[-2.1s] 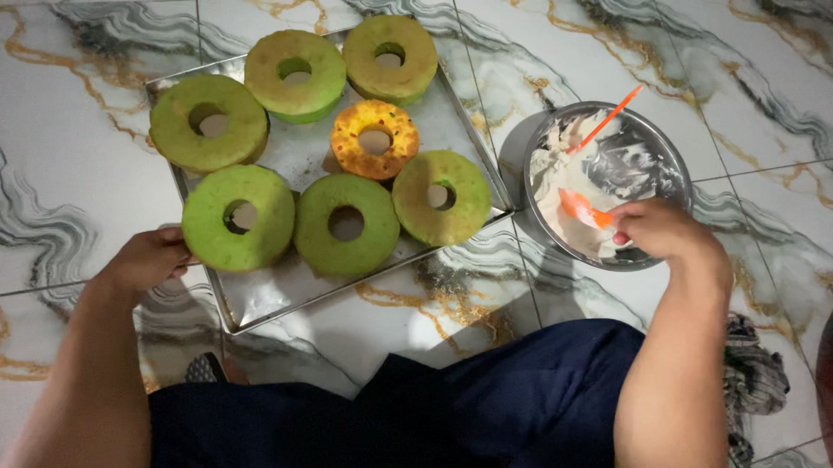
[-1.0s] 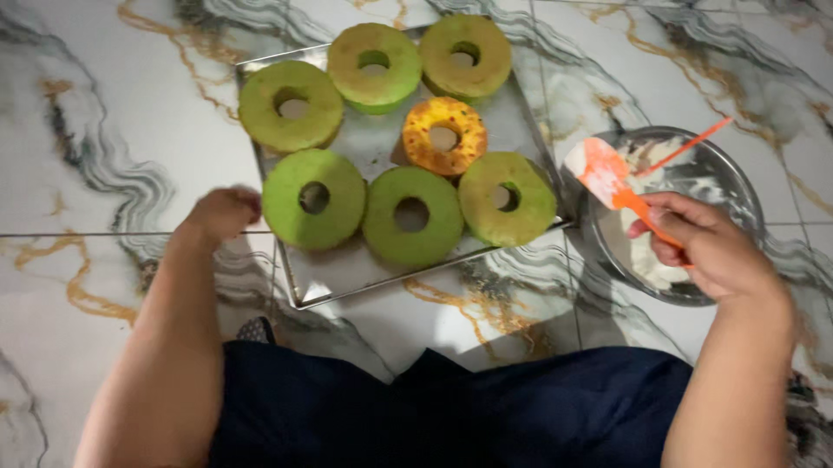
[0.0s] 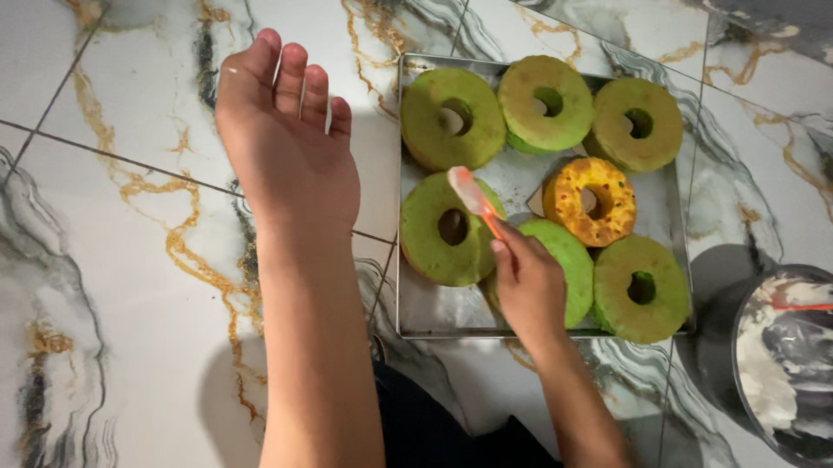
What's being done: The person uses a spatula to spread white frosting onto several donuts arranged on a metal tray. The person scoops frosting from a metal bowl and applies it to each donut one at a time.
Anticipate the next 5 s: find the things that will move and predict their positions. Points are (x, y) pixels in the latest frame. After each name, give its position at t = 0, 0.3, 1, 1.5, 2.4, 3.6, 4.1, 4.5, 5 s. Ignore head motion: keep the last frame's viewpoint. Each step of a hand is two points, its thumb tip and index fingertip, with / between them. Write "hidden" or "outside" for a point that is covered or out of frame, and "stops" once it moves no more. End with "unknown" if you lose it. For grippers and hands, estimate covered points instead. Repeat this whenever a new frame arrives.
orange spatula: (483, 208) (503, 233) (474, 210) (458, 207) (459, 220) outside (771, 365) (806, 372) (565, 306)
left hand: (250, 51)/(268, 41) (253, 49)/(270, 48) (254, 54)/(266, 59) (249, 56)/(266, 52) (259, 56)/(270, 61) (320, 104)/(334, 93) (349, 104)/(363, 100) unknown
right hand: (498, 244)/(498, 218) (512, 277)/(514, 257) (485, 238)/(485, 229) (470, 229)/(469, 221) (475, 258)/(473, 247) outside (793, 384)/(782, 383) outside/(819, 386) (592, 347)/(590, 320)

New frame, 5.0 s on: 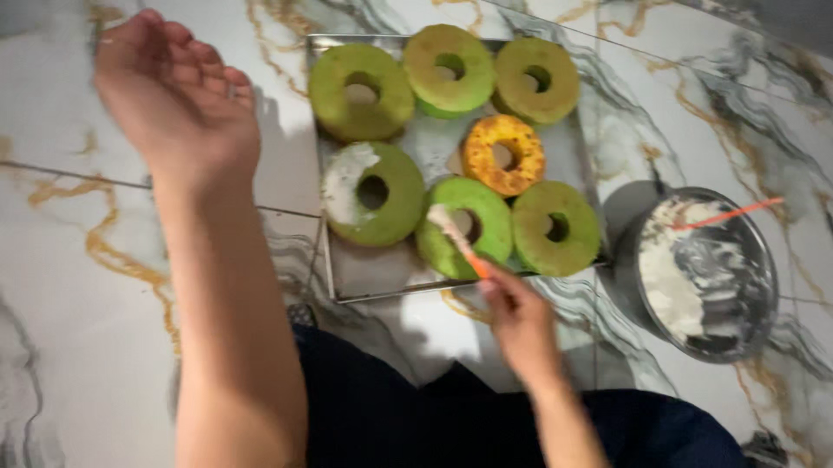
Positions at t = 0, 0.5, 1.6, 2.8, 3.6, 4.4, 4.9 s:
orange spatula: (466, 251) (386, 257) (329, 209) (394, 195) (624, 243) (668, 280) (563, 253)
left hand: (132, 23)/(151, 35) (57, 36)/(95, 45) (48, 41)/(92, 38) (46, 36)/(90, 37) (134, 58)/(160, 65) unknown
right hand: (491, 284)/(491, 261) (399, 294)/(392, 267) (354, 244)/(347, 224) (410, 218)/(412, 201) (629, 275)/(626, 256) (686, 296)/(676, 291) (590, 283)/(582, 268)

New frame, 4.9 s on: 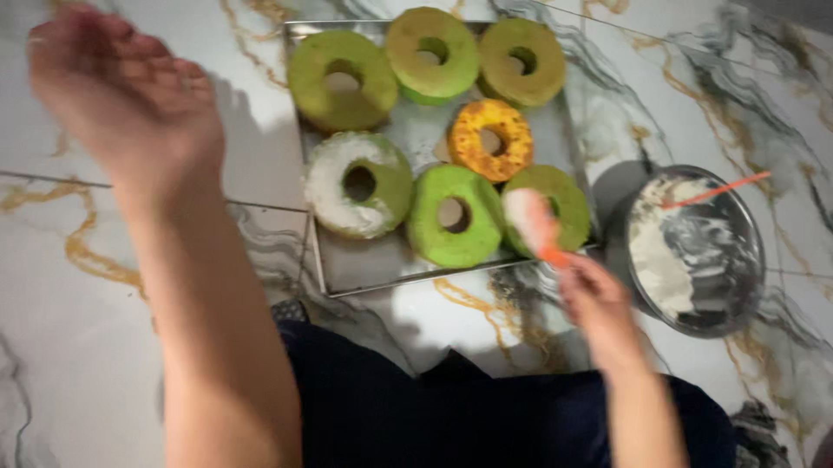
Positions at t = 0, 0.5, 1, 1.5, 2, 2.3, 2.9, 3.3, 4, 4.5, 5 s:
orange spatula: (544, 242) (383, 249) (391, 231) (336, 229) (406, 213) (489, 232) (637, 249) (569, 231) (362, 162) (362, 233) (383, 177)
left hand: (63, 33)/(98, 49) (37, 26)/(78, 27) (35, 32)/(81, 27) (31, 23)/(74, 23) (32, 30)/(87, 21) (50, 45)/(96, 48) (86, 35)/(101, 32) (29, 21)/(69, 44) (37, 16)/(70, 36) (44, 22)/(74, 35) (36, 17)/(71, 32)
right hand: (571, 271)/(563, 257) (402, 273)/(405, 257) (398, 270)/(402, 253) (362, 266)/(357, 247) (414, 251)/(415, 236) (519, 271)/(518, 260) (656, 260)/(647, 257) (585, 265)/(576, 247) (390, 197)/(382, 181) (385, 263)/(387, 246) (395, 215)/(388, 196)

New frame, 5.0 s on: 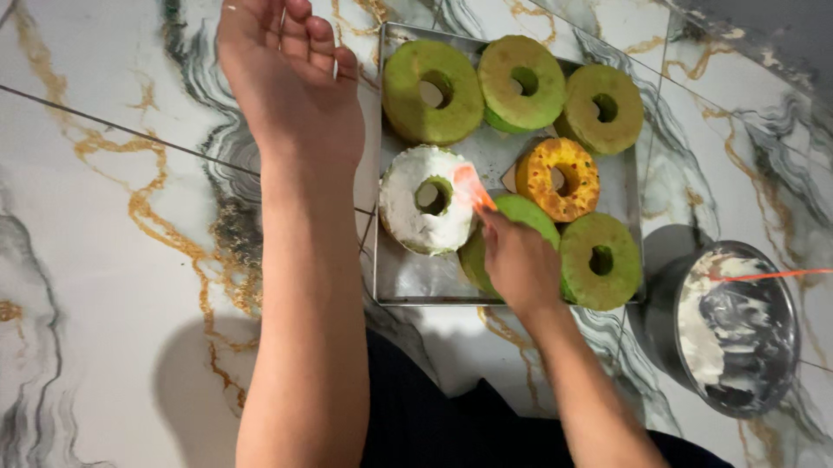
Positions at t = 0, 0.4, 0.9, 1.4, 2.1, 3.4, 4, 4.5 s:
orange spatula: (478, 192) (422, 256) (502, 257) (446, 177) (418, 257) (448, 258) (448, 177) (459, 252)
right hand: (483, 232)/(477, 211) (440, 290)/(439, 269) (516, 300)/(506, 273) (467, 221)/(454, 197) (431, 296)/(425, 271) (470, 298)/(461, 270) (461, 221)/(451, 194) (458, 292)/(458, 269)

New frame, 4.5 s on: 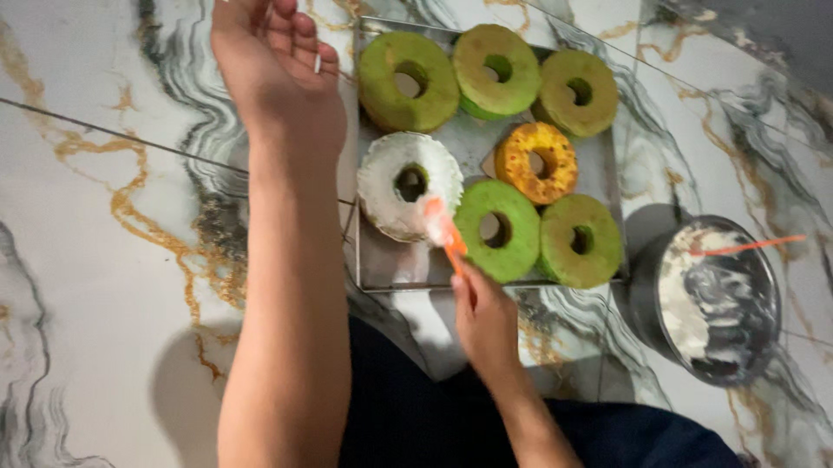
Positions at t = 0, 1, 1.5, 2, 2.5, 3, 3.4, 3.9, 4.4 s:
orange spatula: (448, 237) (670, 269) (679, 274) (717, 261) (505, 213) (475, 218) (514, 202) (509, 201) (504, 203)
left hand: outside/(263, 4) (439, 277)/(431, 269) (421, 279)/(405, 264) (421, 51)/outside outside outside outside outside outside
right hand: (448, 277)/(447, 254) (684, 285)/(676, 280) (697, 295)/(684, 287) (717, 289)/(709, 282) (519, 246)/(514, 221) (497, 249)/(491, 224) (527, 242)/(511, 212) (522, 233)/(514, 213) (515, 238)/(503, 216)

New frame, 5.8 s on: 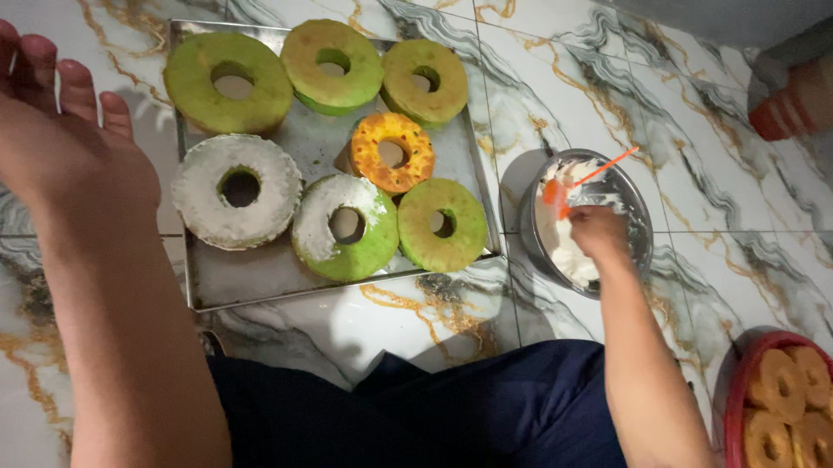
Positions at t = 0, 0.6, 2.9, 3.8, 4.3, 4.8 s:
orange spatula: (560, 204) (566, 231) (377, 284) (499, 234) (579, 220) (579, 225)
left hand: outside/(6, 57) outside outside/(10, 59) outside (102, 115)/(109, 106) unknown
right hand: (575, 224)/(567, 220) (579, 248)/(572, 243) (387, 320)/(380, 291) (525, 275)/(516, 254) (592, 226)/(586, 227) (593, 239)/(582, 232)

